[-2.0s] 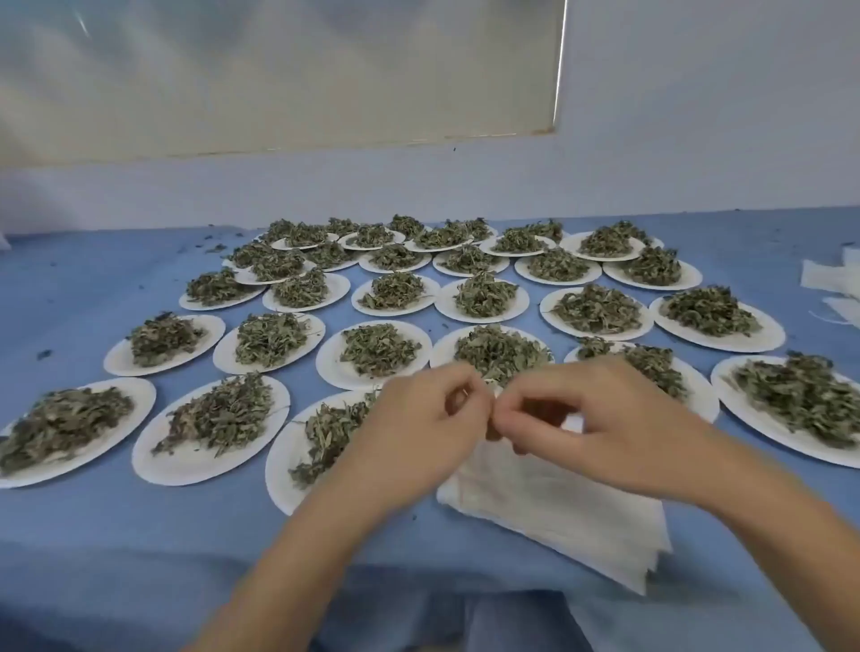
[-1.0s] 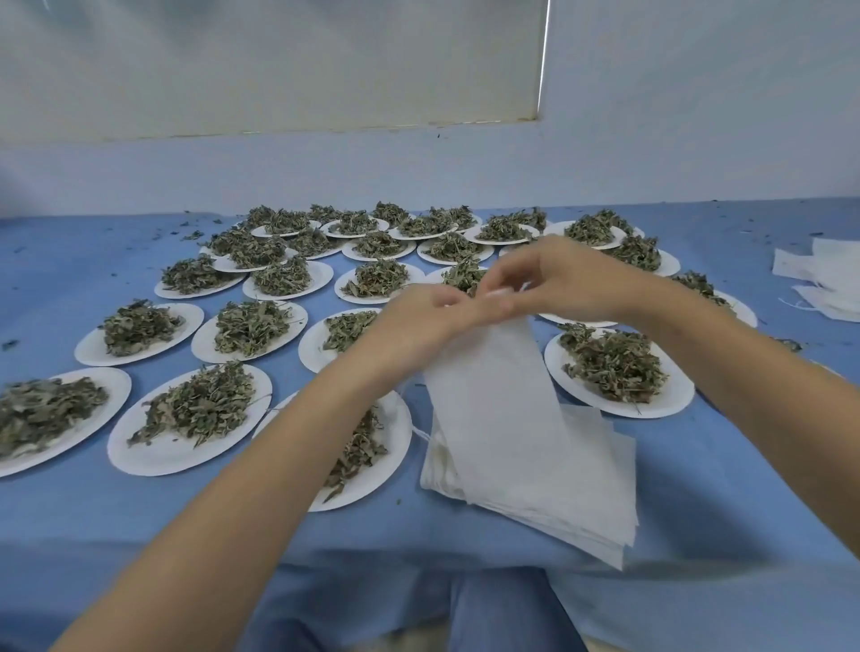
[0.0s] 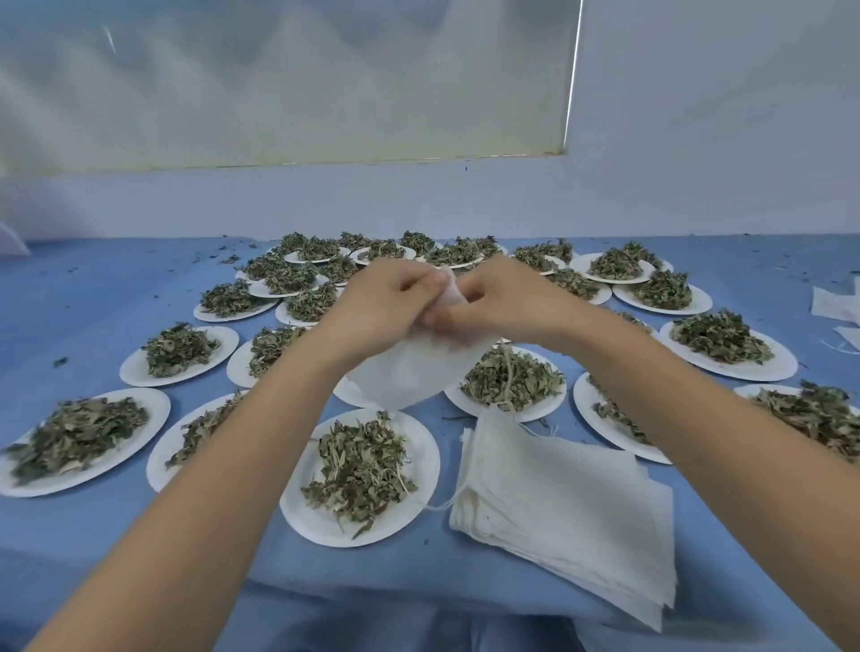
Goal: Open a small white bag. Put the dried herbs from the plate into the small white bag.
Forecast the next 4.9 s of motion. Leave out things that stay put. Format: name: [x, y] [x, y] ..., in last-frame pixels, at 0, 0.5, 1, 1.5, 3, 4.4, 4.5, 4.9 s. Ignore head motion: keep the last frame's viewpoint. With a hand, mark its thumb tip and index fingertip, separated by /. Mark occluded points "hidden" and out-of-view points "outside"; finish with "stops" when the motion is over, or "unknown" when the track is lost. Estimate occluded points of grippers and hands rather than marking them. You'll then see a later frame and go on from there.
small white drawstring bag: [414, 360] [351, 307] [442, 331] [300, 402] [316, 413] [297, 441] [296, 441] [306, 429]
left hand: [443, 270]/[446, 311] [487, 363]/[451, 241] [408, 348]/[421, 297] [288, 438]/[292, 360] [338, 424]/[317, 377] [310, 455]/[300, 405] [309, 454]/[298, 404] [322, 445]/[311, 391]
right hand: [424, 313]/[472, 325] [438, 297]/[405, 296] [407, 283]/[368, 299] [358, 358]/[348, 365] [335, 406]/[323, 386] [334, 457]/[317, 427] [336, 454]/[324, 438] [353, 393]/[350, 392]

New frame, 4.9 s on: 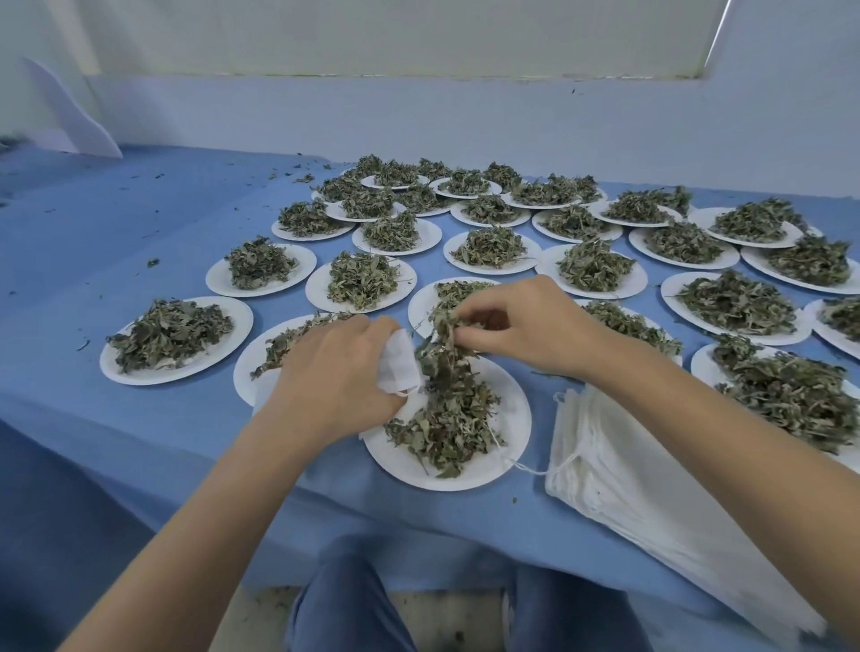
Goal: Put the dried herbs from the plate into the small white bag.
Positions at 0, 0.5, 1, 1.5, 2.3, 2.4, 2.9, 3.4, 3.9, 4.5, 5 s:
small white drawstring bag: [396, 363] [413, 356] [429, 352] [431, 358] [420, 355] [414, 342] [424, 334] [410, 345] [407, 349] [417, 338] [427, 346]
pile of dried green herbs: [447, 407] [447, 422] [449, 421] [450, 425] [448, 419] [448, 419] [447, 419] [444, 417] [444, 416] [443, 419] [444, 423]
left hand: [408, 382]/[400, 323] [423, 368]/[407, 315] [438, 371]/[415, 327] [450, 364]/[427, 320] [435, 375]/[425, 330] [442, 359]/[421, 325] [445, 362]/[415, 330] [408, 368]/[404, 318] [410, 372]/[407, 316] [436, 368]/[419, 323] [439, 364]/[425, 335]
right hand: [450, 332]/[444, 330] [432, 351]/[419, 347] [442, 344]/[417, 342] [434, 361]/[426, 327] [436, 331]/[430, 316] [429, 330]/[426, 316] [427, 339]/[404, 327] [488, 397]/[446, 369] [463, 377]/[442, 358] [443, 342]/[446, 305] [447, 353]/[408, 359]

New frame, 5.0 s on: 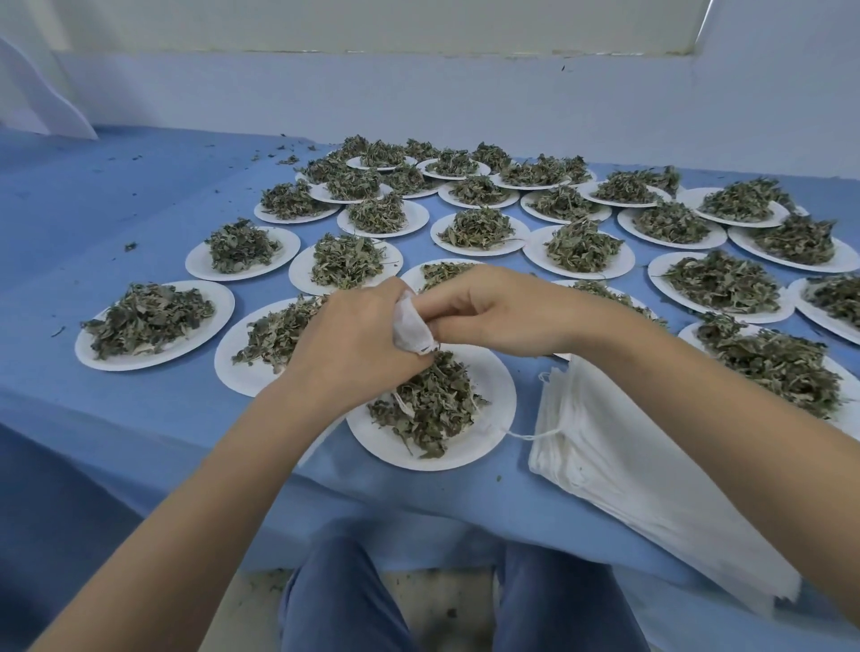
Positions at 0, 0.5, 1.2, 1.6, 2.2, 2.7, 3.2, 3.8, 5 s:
small white drawstring bag: [410, 327] [387, 336] [382, 337] [401, 341] [404, 322] [398, 316] [408, 332] [385, 330] [340, 417]
left hand: [423, 345]/[408, 316] [398, 357]/[385, 324] [394, 365]/[382, 319] [410, 361]/[397, 321] [420, 342]/[399, 308] [414, 341]/[387, 320] [404, 342]/[393, 330] [398, 356]/[378, 320] [420, 339]/[411, 298]
right hand: [429, 332]/[390, 339] [455, 388]/[395, 367] [441, 320]/[417, 308] [418, 331]/[389, 323] [409, 311]/[403, 279] [459, 317]/[417, 265] [432, 369]/[428, 372] [421, 382]/[404, 369] [394, 321]/[407, 344]

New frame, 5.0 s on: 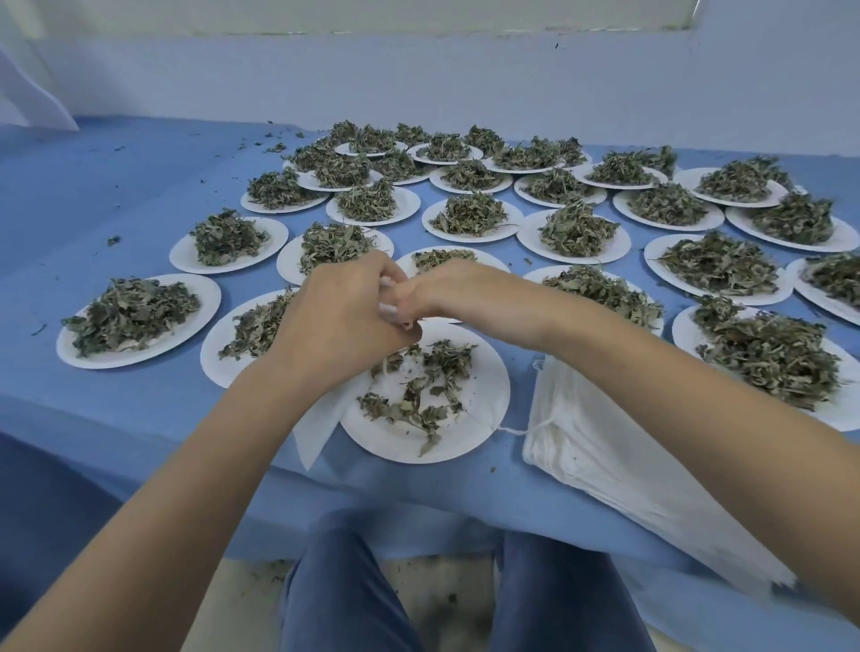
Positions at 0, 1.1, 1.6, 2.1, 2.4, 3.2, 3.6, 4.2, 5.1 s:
small white drawstring bag: [329, 410] [380, 309] [364, 299] [352, 296] [353, 294] [359, 300] [358, 308] [358, 346] [370, 334]
pile of dried green herbs: [422, 386] [421, 387] [418, 391] [415, 393] [418, 402] [426, 390] [420, 386] [430, 329] [414, 327]
left hand: [410, 329]/[401, 287] [387, 346]/[372, 303] [371, 330]/[357, 273] [352, 327]/[340, 283] [355, 326]/[345, 283] [361, 332]/[351, 287] [360, 337]/[352, 280] [348, 379]/[358, 337] [423, 362]/[400, 339]
right hand: [381, 310]/[396, 334] [405, 292]/[390, 295] [446, 339]/[409, 339] [438, 337]/[371, 353] [452, 364]/[379, 376] [417, 431]/[390, 378] [406, 415]/[365, 376] [401, 328]/[386, 315] [422, 336]/[366, 338]

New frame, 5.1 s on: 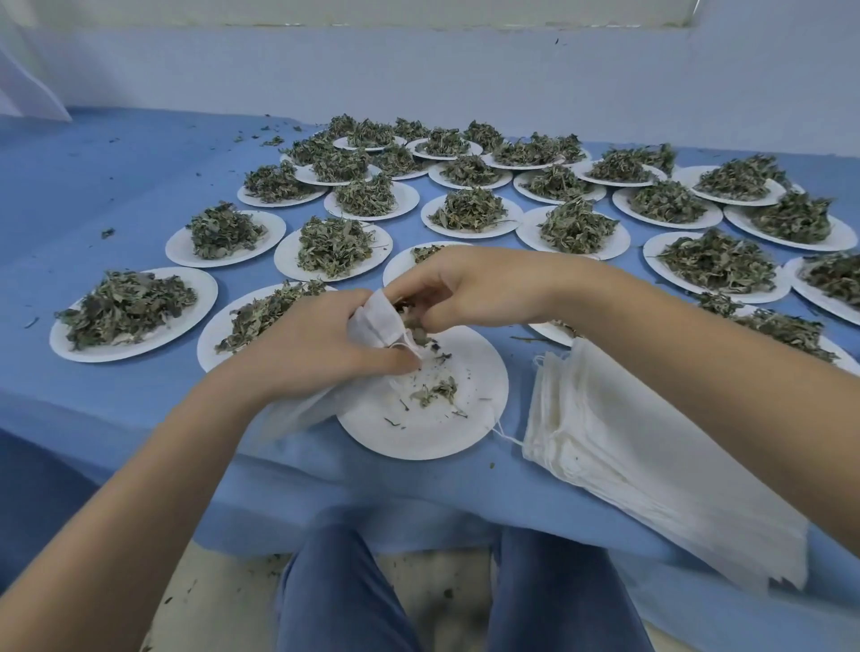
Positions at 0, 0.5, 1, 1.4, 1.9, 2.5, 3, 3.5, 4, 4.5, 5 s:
small white drawstring bag: [370, 329] [379, 319] [373, 328] [380, 319] [382, 309] [344, 317] [347, 320] [349, 329] [350, 334] [380, 299] [400, 284]
pile of dried green herbs: [414, 323] [424, 327] [435, 396] [435, 396] [435, 396] [435, 396] [434, 392] [423, 415] [431, 379] hidden hidden
left hand: [423, 357]/[399, 334] [433, 330]/[406, 326] [415, 358]/[418, 316] [442, 343]/[419, 316] [446, 340]/[419, 310] [363, 354]/[363, 310] [364, 358]/[364, 316] [375, 366]/[371, 324] [368, 373]/[354, 343] [417, 340]/[413, 291] [438, 310]/[420, 272]
right hand: [422, 332]/[366, 333] [406, 307]/[388, 311] [424, 321]/[389, 304] [403, 327]/[373, 316] [417, 307]/[367, 317] [436, 278]/[406, 287] [447, 371]/[405, 370] [410, 452]/[387, 413] [428, 385]/[402, 386] [421, 287]/[386, 261] [449, 232]/[431, 229]

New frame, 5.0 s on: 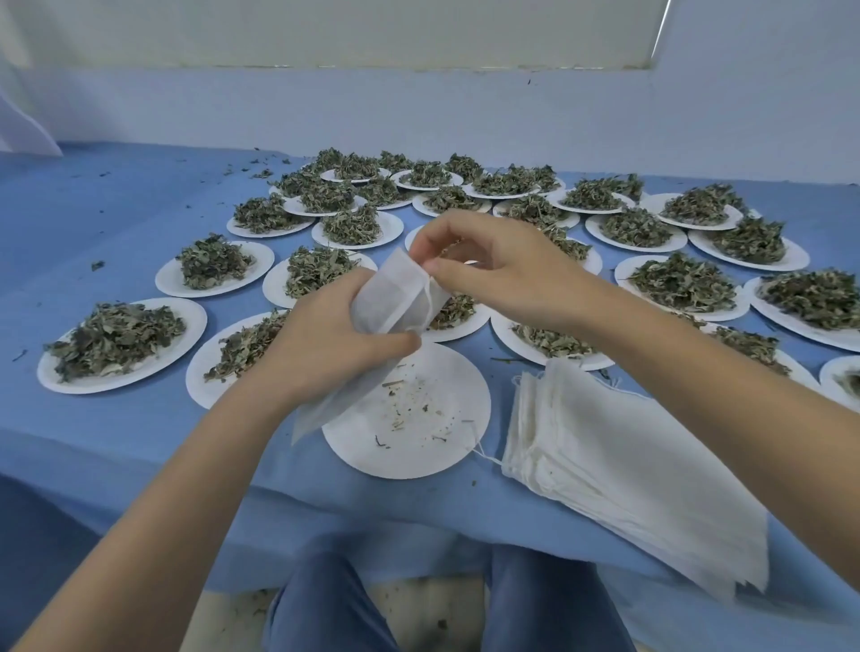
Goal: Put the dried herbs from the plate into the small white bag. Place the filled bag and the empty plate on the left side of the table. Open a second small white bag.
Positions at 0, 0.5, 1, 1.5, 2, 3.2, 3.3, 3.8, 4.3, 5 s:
small white drawstring bag: [380, 312] [350, 305] [305, 206] [153, 116] [121, 202] [77, 231] stops
white paper plate: [407, 407] [404, 410] [412, 282] [276, 156] [183, 192] [172, 212] stops
small white drawstring bag: [640, 464] [640, 464] [640, 464] [640, 464] [640, 464] [640, 464] [640, 464] [713, 516] [692, 505] [588, 385]
left hand: [418, 335]/[401, 299] [393, 319]/[352, 294] [346, 217]/[306, 200] [175, 142]/[112, 124] [124, 207]/[77, 194] [325, 204]/[332, 212] [397, 251]/[409, 252] [589, 387]/[560, 367] [577, 331]/[562, 330] [522, 204]/[539, 205]
right hand: [426, 263]/[409, 260] [443, 376]/[478, 367] [459, 268]/[470, 271] [329, 165]/[331, 160] [218, 198]/[218, 197] [347, 222]/[341, 235] [418, 259]/[409, 265] [596, 364]/[555, 341] [573, 347]/[572, 331] [525, 240]/[530, 249]

